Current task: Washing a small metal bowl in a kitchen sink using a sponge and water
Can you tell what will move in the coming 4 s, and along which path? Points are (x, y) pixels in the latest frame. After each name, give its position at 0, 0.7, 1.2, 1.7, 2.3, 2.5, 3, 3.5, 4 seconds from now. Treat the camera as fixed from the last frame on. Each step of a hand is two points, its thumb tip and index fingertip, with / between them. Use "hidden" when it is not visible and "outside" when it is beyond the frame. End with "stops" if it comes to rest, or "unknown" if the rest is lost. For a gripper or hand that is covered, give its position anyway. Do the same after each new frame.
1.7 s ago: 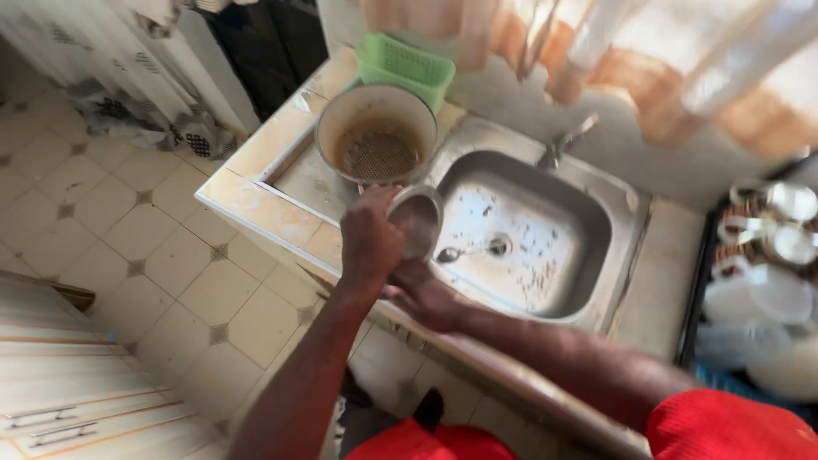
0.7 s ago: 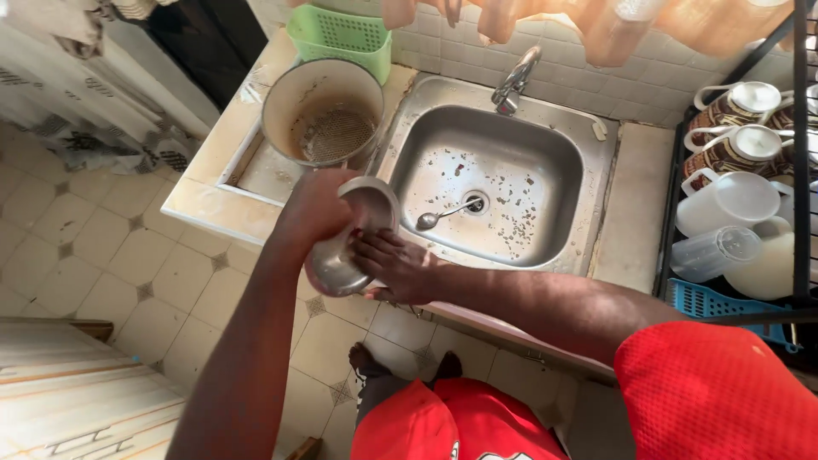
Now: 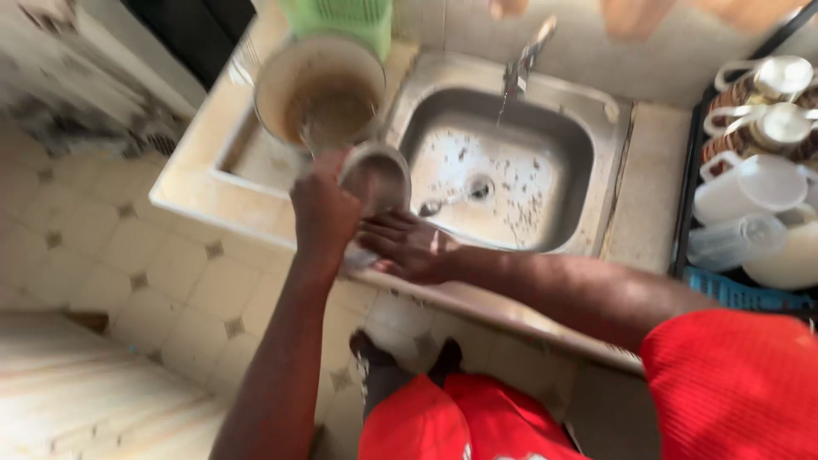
small metal bowl: (373, 198) (370, 212) (372, 226) (374, 198) (368, 198) (368, 203) (370, 212) (377, 183) (368, 181)
left hand: (336, 182)/(357, 145) (334, 188)/(355, 162) (366, 192)/(362, 170) (342, 186)/(354, 160) (341, 184)/(355, 151) (342, 184)/(351, 157) (337, 213)/(342, 172) (345, 169)/(355, 139) (338, 181)/(349, 140)
right hand: (374, 269)/(357, 231) (390, 262)/(373, 229) (356, 293)/(348, 263) (342, 279)/(335, 252) (340, 265)/(323, 256) (354, 276)/(334, 252) (353, 289)/(354, 274) (372, 236)/(360, 234) (381, 232)/(373, 195)

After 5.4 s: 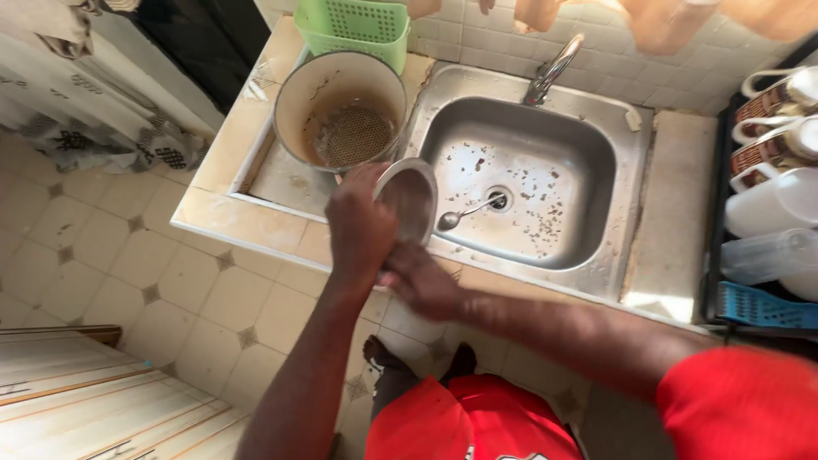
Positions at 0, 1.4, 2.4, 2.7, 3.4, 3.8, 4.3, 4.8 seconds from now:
small metal bowl: (404, 208) (404, 208) (396, 206) (392, 217) (369, 235) (359, 243) (364, 243) (356, 248)
left hand: (380, 188)/(394, 166) (366, 213)/(380, 173) (357, 200)/(382, 165) (355, 203)/(379, 173) (327, 246)/(326, 210) (326, 255)/(324, 217) (332, 262)/(312, 234) (317, 254)/(313, 217)
right hand: (376, 280)/(375, 261) (372, 272)/(365, 257) (371, 268)/(363, 251) (383, 283)/(386, 237) (383, 288)/(389, 287) (399, 243)/(401, 238) (380, 232)/(375, 226) (367, 227)/(365, 225)

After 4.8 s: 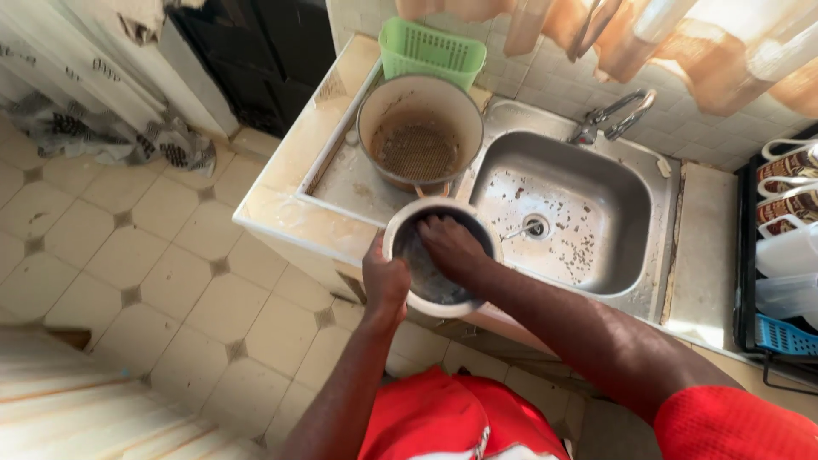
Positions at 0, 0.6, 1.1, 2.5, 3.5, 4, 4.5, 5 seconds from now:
small metal bowl: (440, 257) (441, 257) (438, 253) (445, 264) (450, 259) (451, 264) (459, 254) (460, 258)
pink sponge: hidden hidden hidden (461, 286) (421, 256) hidden hidden hidden
left hand: (403, 259)/(395, 223) (397, 261)/(403, 229) (399, 260)/(405, 228) (413, 233)/(436, 201) (403, 275)/(395, 237) (408, 269)/(388, 238) (420, 260)/(430, 220) (420, 261)/(427, 221)
right hand: (431, 239)/(430, 236) (431, 285)/(425, 275) (436, 270)/(427, 260) (460, 283)/(471, 281) (417, 271)/(419, 270) (430, 291)/(423, 288) (450, 248)/(453, 242) (451, 273)/(439, 265)

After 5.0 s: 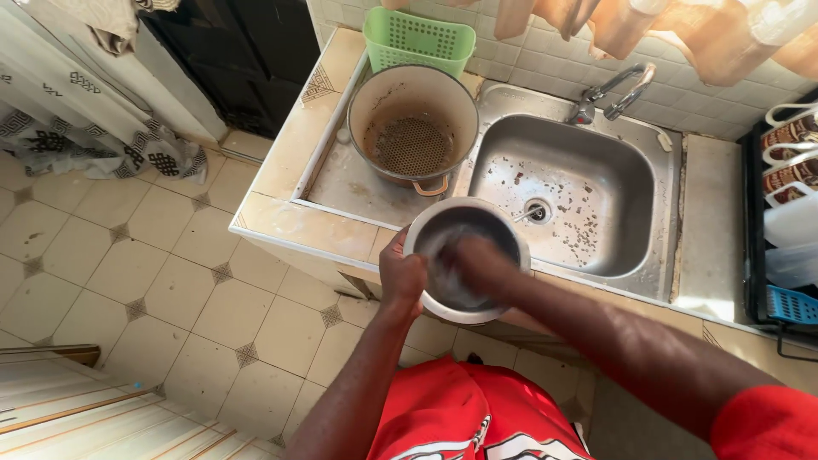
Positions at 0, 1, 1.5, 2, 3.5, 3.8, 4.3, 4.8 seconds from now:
small metal bowl: (465, 259) (467, 261) (466, 263) (464, 263) (475, 256) (482, 251) (507, 258) (559, 257)
pink sponge: hidden hidden hidden hidden hidden (460, 259) (465, 237) hidden
left hand: (424, 266)/(428, 224) (426, 261)/(434, 225) (425, 264)/(434, 225) (427, 260)/(434, 223) (435, 252)/(444, 219) (440, 252)/(448, 217) (467, 254)/(478, 216) (522, 275)/(540, 226)
right hand: (456, 272)/(443, 266) (452, 260)/(449, 259) (461, 291)/(459, 290) (462, 245)/(464, 252) (443, 275)/(437, 269) (450, 264)/(446, 257) (467, 258)/(465, 252) (487, 301)/(484, 306)

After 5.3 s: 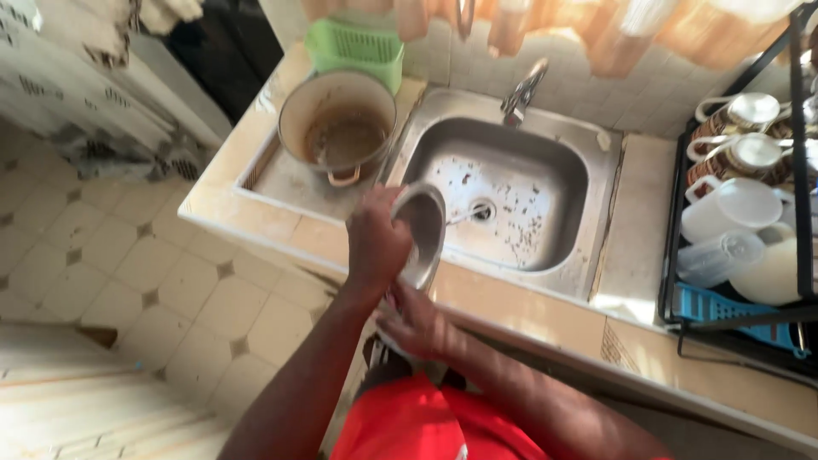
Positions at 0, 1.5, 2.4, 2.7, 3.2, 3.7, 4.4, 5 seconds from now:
left hand: (390, 218)/(407, 188) (401, 201)/(420, 181) (400, 208)/(420, 188) (391, 196)/(421, 174) (384, 213)/(405, 179) (380, 231)/(398, 188) (385, 210)/(405, 178) (389, 195)/(407, 180)
right hand: (372, 305)/(381, 290) (389, 293)/(380, 279) (389, 301)/(382, 274) (411, 273)/(417, 241) (405, 276)/(395, 262) (381, 303)/(386, 287) (386, 295)/(386, 254) (412, 259)/(407, 223)

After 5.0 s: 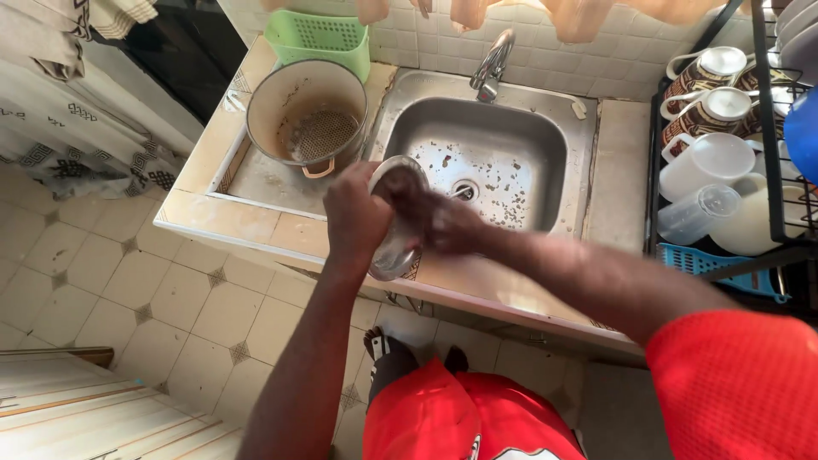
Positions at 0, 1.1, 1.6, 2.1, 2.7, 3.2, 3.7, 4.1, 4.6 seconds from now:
small metal bowl: (397, 217) (411, 188) (407, 188) (433, 190) (441, 187) (443, 200) (457, 205) (436, 202) (433, 176)
pink sponge: hidden (403, 250) (415, 229) (468, 116) (437, 157) (441, 160) (466, 154) (437, 163) (436, 207)
left hand: (372, 189)/(388, 171) (380, 202)/(388, 155) (411, 202)/(403, 199) (408, 166)/(408, 192) (433, 178)/(443, 198) (429, 189)/(440, 215) (434, 208)/(437, 235) (397, 194)/(415, 228) (376, 162)/(399, 169)
right hand: (403, 252)/(394, 216) (378, 260)/(387, 263) (415, 228)/(405, 223) (476, 125)/(459, 114) (440, 171)/(438, 164) (443, 167)/(438, 157) (464, 151)/(461, 165) (444, 168)/(434, 154) (442, 229)/(435, 195)

